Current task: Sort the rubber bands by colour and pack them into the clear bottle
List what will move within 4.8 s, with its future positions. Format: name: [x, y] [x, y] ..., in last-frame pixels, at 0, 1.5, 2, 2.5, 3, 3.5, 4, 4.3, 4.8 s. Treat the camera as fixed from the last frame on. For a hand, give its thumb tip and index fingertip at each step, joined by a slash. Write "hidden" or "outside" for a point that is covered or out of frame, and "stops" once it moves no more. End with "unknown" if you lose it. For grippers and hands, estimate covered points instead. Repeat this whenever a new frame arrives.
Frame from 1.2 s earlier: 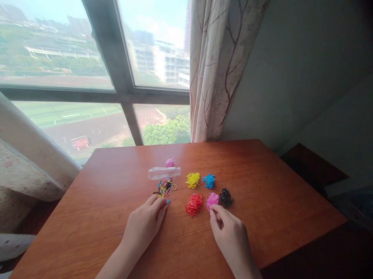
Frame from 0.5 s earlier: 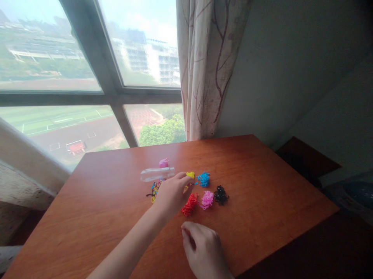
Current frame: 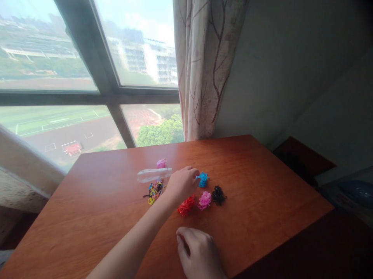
yellow rubber band: hidden [150, 203] [150, 203] [150, 203] [148, 204] [182, 177] hidden hidden hidden
yellow rubber band: hidden [154, 206] [154, 206] [154, 206] [154, 206] [154, 206] [154, 206] [154, 206] [163, 200]
left hand: [199, 179]/[199, 179] [142, 209]/[146, 211] [143, 209]/[146, 211] [147, 206]/[150, 204] [144, 207]/[146, 209] [180, 178]/[182, 178] [160, 188]/[162, 190] [141, 204]/[143, 206] [140, 207]/[143, 209]
right hand: [185, 236]/[177, 241] [208, 199]/[208, 204] [210, 200]/[208, 201] [174, 222]/[171, 227] [169, 230]/[164, 236] [169, 233]/[164, 241] [167, 229]/[161, 232] [156, 219]/[156, 214] [169, 202]/[164, 205]

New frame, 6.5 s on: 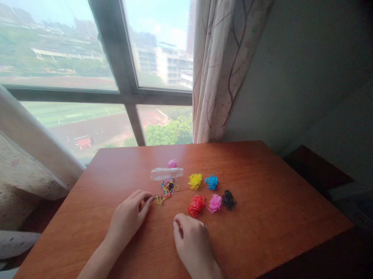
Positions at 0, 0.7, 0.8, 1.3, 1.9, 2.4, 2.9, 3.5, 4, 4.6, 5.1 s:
black rubber band: [154, 198] [231, 192] [232, 193] hidden hidden hidden hidden hidden hidden hidden hidden
yellow rubber band: [162, 200] [162, 200] [162, 200] [162, 200] [162, 200] [163, 202] [197, 178] hidden hidden hidden hidden
black rubber band: hidden hidden hidden hidden hidden [159, 200] [159, 200] [159, 200] [162, 204] [169, 208] [227, 198]
left hand: [151, 199]/[152, 201] [230, 193]/[229, 193] [229, 194]/[229, 193] [161, 192]/[162, 193] [151, 198]/[154, 199] [151, 198]/[153, 200] [151, 198]/[153, 199] [150, 201]/[153, 204] [155, 202]/[156, 206] [159, 203]/[160, 206] [160, 199]/[161, 201]
right hand: [180, 224]/[176, 229] [187, 235]/[179, 237] [186, 233]/[178, 236] [178, 220]/[174, 222] [168, 205]/[165, 204] [170, 201]/[168, 202] [201, 177]/[199, 179] [186, 197]/[182, 195] [165, 213]/[166, 210] [175, 210]/[171, 213] [231, 201]/[230, 204]

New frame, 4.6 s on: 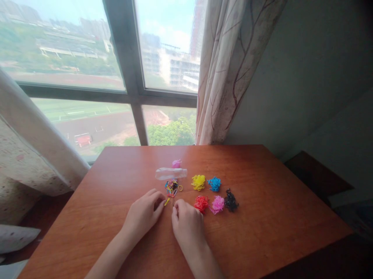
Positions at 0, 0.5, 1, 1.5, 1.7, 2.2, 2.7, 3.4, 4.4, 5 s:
black rubber band: [173, 207] [230, 199] [233, 202] hidden hidden hidden hidden hidden hidden hidden
black rubber band: hidden hidden [167, 193] [183, 194] [212, 196] [233, 194] hidden hidden hidden hidden
yellow rubber band: [167, 201] [167, 201] [167, 201] [167, 201] [167, 201] [167, 201] [167, 201] [184, 197] [201, 185] hidden
red rubber band: hidden hidden hidden hidden hidden [170, 195] [170, 195] [170, 195] [171, 196] [180, 200]
left hand: [163, 202]/[164, 205] [164, 197]/[165, 199] [164, 197]/[164, 200] [180, 195]/[181, 198] [208, 196]/[210, 199] [230, 197]/[231, 198] [167, 194]/[167, 196] [164, 197]/[166, 197] [165, 198]/[169, 197] [176, 199]/[178, 203]
right hand: [179, 209]/[175, 212] [234, 203]/[232, 206] [237, 204]/[235, 203] [203, 217]/[196, 218] [204, 225]/[197, 228] [207, 229]/[200, 234] [183, 218]/[180, 215] [191, 201]/[188, 203] [204, 188]/[202, 186] [200, 223]/[193, 223]

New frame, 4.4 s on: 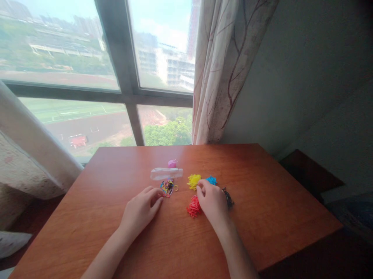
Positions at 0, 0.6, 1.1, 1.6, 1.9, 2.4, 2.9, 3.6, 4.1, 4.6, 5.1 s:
red rubber band: [166, 196] [176, 200] hidden hidden hidden hidden hidden hidden hidden hidden hidden
pile of mixed-colour rubber bands: [168, 187] [168, 187] [168, 187] [168, 187] [168, 186] [165, 203] stops
pink rubber band: hidden hidden hidden hidden hidden hidden [179, 220] [177, 220] [221, 203] [219, 206] [205, 214]
yellow rubber band: hidden hidden hidden hidden hidden hidden [159, 218] [160, 217] [159, 215] [159, 214] [171, 212]
left hand: [161, 199]/[164, 198] [171, 200]/[173, 203] [182, 201]/[185, 203] [159, 192]/[162, 185] [163, 191]/[164, 188] [160, 207]/[161, 209] [155, 217]/[157, 218] [156, 221]/[157, 225] [155, 218]/[154, 221] [155, 219]/[155, 221] [166, 214]/[167, 217]
right hand: [200, 187]/[198, 186] [195, 223]/[189, 223] [204, 227]/[197, 224] [175, 203]/[175, 196] [172, 191]/[174, 186] [173, 211]/[169, 212] [182, 223]/[177, 225] [183, 225]/[179, 231] [226, 207]/[223, 210] [223, 207]/[220, 207] [192, 230]/[187, 233]

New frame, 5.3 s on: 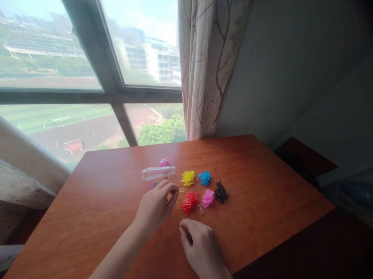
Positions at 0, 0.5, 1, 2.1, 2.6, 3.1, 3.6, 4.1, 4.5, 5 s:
yellow rubber band: [181, 190] [185, 177] hidden hidden hidden hidden hidden hidden hidden hidden
yellow rubber band: hidden hidden [166, 211] [194, 186] [189, 176] hidden hidden hidden hidden hidden
black rubber band: [161, 219] [161, 219] [161, 219] [161, 219] [161, 219] [161, 219] [167, 221] [224, 195] hidden hidden
left hand: [175, 192]/[176, 195] [183, 177]/[183, 176] [148, 217]/[151, 217] stops
right hand: [187, 230]/[180, 234] [188, 230]/[181, 234] [172, 221]/[168, 218] [199, 189]/[197, 191] [193, 176]/[193, 177] [173, 221]/[171, 222] [175, 223]/[171, 227] [229, 194]/[228, 197] [228, 194]/[226, 194] [203, 215]/[196, 215]

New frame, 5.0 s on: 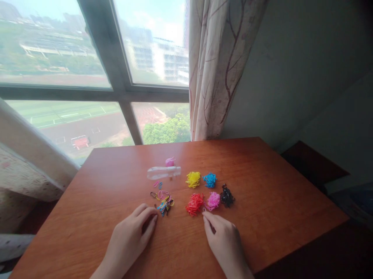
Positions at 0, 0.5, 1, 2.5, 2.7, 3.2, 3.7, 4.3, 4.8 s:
black rubber band: hidden hidden hidden hidden hidden [167, 212] [167, 210] [167, 210] [175, 212]
left hand: [155, 217]/[158, 218] [156, 214]/[157, 213] [152, 213]/[153, 217] [153, 203]/[155, 202] [156, 212]/[158, 210] [158, 215]/[163, 210] [155, 216]/[162, 212] [159, 215]/[162, 209] [154, 212]/[158, 209]
right hand: [209, 218]/[201, 217] [202, 221]/[194, 220] [178, 232]/[170, 234] [174, 227]/[171, 220] [171, 219]/[169, 218] [172, 215]/[168, 218] [171, 213]/[168, 216] [171, 213]/[168, 217] [181, 216]/[178, 218]

